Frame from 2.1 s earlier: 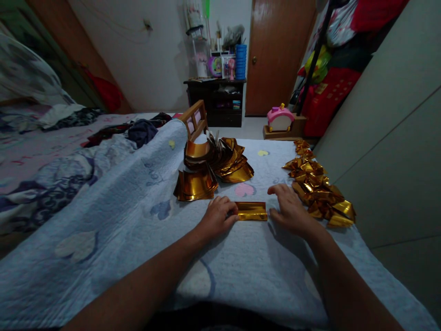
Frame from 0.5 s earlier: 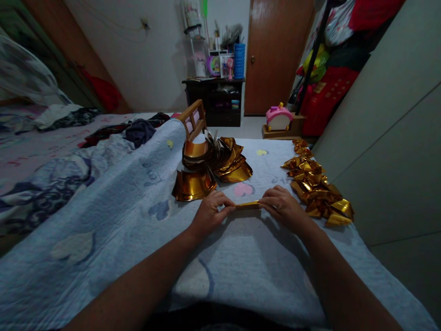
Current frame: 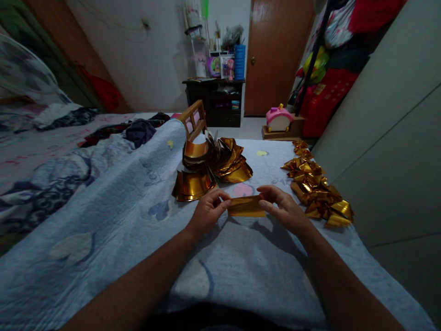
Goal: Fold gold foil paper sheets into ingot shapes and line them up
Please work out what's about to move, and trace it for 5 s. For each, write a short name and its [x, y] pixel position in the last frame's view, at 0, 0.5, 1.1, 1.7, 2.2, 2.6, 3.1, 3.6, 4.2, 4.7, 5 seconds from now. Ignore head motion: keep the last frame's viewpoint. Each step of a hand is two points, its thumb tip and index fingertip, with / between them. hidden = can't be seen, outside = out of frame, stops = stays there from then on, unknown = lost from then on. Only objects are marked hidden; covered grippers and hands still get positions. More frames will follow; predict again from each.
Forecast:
gold foil sheet with white back: [246, 207] [249, 209] [253, 210] [247, 204] [239, 198] [245, 199] [237, 198] [252, 203] [242, 216] [245, 215] [247, 217]
left hand: [231, 201]/[230, 204] [240, 207]/[236, 208] [249, 238]/[248, 196] [243, 212]/[246, 207] [238, 205]/[238, 204] [233, 202]/[235, 199] [241, 204]/[242, 200] [237, 211]/[242, 196] [238, 203]/[231, 197] [235, 207]/[237, 205] [235, 211]/[239, 209]
right hand: [261, 202]/[256, 194] [257, 204]/[253, 197] [259, 203]/[259, 201] [257, 199]/[257, 201] [255, 201]/[253, 200] [260, 199]/[263, 182] [250, 209]/[247, 197] [255, 204]/[251, 197] [248, 215]/[249, 200] [256, 206]/[255, 196] [258, 209]/[256, 200]

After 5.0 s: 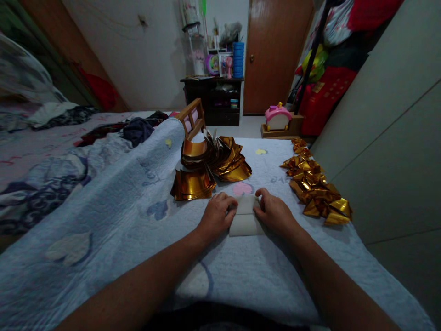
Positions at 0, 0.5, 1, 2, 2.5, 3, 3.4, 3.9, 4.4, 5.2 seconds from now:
gold foil sheet with white back: [246, 215] [245, 217] [244, 217] [242, 213] [241, 212] [244, 206] [246, 197] stops
left hand: [234, 210]/[238, 207] [229, 219]/[243, 217] [235, 229]/[242, 219] [237, 211]/[231, 212] [238, 214]/[229, 210] [241, 212]/[237, 206] [238, 203]/[238, 200] [241, 203]/[241, 194] [239, 201]/[241, 196] [240, 200]/[242, 195]
right hand: [257, 207]/[255, 199] [258, 217]/[251, 217] [252, 241]/[250, 217] [250, 214]/[252, 218] [251, 214]/[253, 215] [253, 212]/[255, 214] [252, 202]/[258, 186] [252, 203]/[248, 196] [253, 201]/[248, 195] [254, 198]/[250, 199]

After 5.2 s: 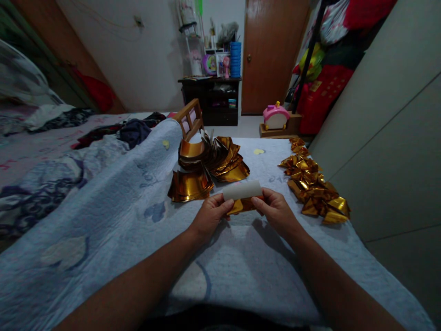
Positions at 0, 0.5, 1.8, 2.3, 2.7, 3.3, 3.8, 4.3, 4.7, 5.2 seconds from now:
left hand: [237, 201]/[240, 196] [239, 207]/[234, 192] [235, 203]/[231, 197] [233, 205]/[227, 201] [232, 205]/[227, 203] [230, 202]/[228, 199] [235, 201]/[233, 199] [234, 201]/[233, 198] [235, 203]/[235, 199] [231, 206]/[231, 195]
right hand: [252, 199]/[248, 199] [252, 197]/[250, 198] [249, 198]/[245, 195] [247, 201]/[242, 196] [246, 202]/[241, 198] [247, 202]/[244, 197] [249, 201]/[245, 198] [251, 198]/[247, 199] [251, 198]/[248, 202] [253, 203]/[257, 210]

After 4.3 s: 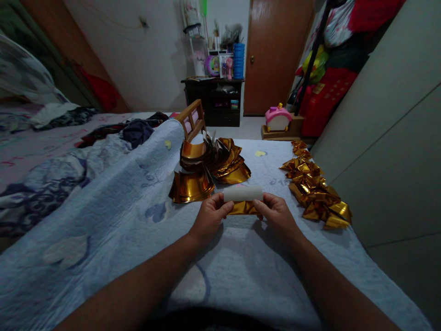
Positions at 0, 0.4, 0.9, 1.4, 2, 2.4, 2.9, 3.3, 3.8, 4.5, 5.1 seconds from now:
gold foil sheet with white back: [243, 201] [243, 202] [241, 208] [244, 203] [242, 210] [242, 209] [242, 208] [245, 208] [244, 207] [245, 210] [238, 209]
left hand: [235, 203]/[234, 200] [236, 205]/[236, 201] [231, 209]/[232, 197] [236, 206]/[239, 198] [234, 211]/[240, 206] [234, 208]/[240, 205] [232, 210]/[237, 206] [242, 220]/[248, 218] [243, 222]/[248, 220] [240, 215]/[242, 215] [236, 219]/[231, 207]
right hand: [252, 201]/[248, 202] [252, 201]/[249, 205] [253, 206]/[258, 213] [254, 202]/[256, 187] [252, 208]/[244, 208] [252, 208]/[245, 207] [253, 208]/[251, 194] [254, 208]/[252, 195] [255, 207]/[253, 195] [254, 207]/[249, 204] [247, 213]/[244, 211]

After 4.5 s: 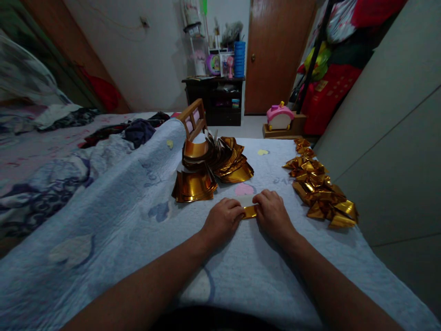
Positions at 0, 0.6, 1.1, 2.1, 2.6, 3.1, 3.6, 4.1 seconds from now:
gold foil sheet with white back: [249, 209] [241, 208] [240, 208] [243, 206] [246, 202] [246, 196] stops
left hand: [244, 214]/[245, 214] [240, 218]/[234, 206] [240, 215]/[228, 208] [240, 212]/[237, 212] [239, 205]/[239, 205] [237, 199]/[236, 195] [238, 201]/[235, 196] [239, 202]/[236, 195]
right hand: [258, 206]/[252, 203] [251, 212]/[248, 210] [251, 212]/[248, 210] [250, 210]/[248, 212] [251, 206]/[256, 195] [253, 203]/[248, 195] [255, 203]/[251, 200] [256, 199]/[254, 203]

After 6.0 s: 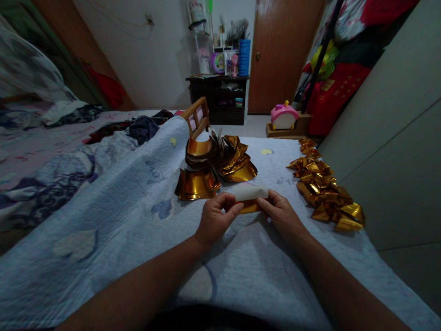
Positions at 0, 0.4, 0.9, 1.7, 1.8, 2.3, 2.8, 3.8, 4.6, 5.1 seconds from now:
gold foil sheet with white back: [250, 200] [250, 200] [248, 206] [251, 208] [249, 209] [245, 210] [245, 210] [250, 209] [244, 210] [244, 209]
left hand: [242, 205]/[237, 207] [241, 200]/[238, 199] [238, 207]/[237, 191] [242, 211]/[245, 216] [243, 212]/[246, 215] [241, 213]/[244, 213] [239, 214]/[242, 211] [239, 213]/[243, 212] [243, 219]/[243, 220] [239, 222]/[239, 225]
right hand: [256, 198]/[254, 198] [258, 199]/[259, 196] [258, 206]/[259, 199] [260, 207]/[258, 203] [256, 207]/[254, 210] [247, 210]/[250, 211] [242, 213]/[251, 209] [267, 207]/[263, 206] [248, 211]/[245, 213] [248, 214]/[246, 204]

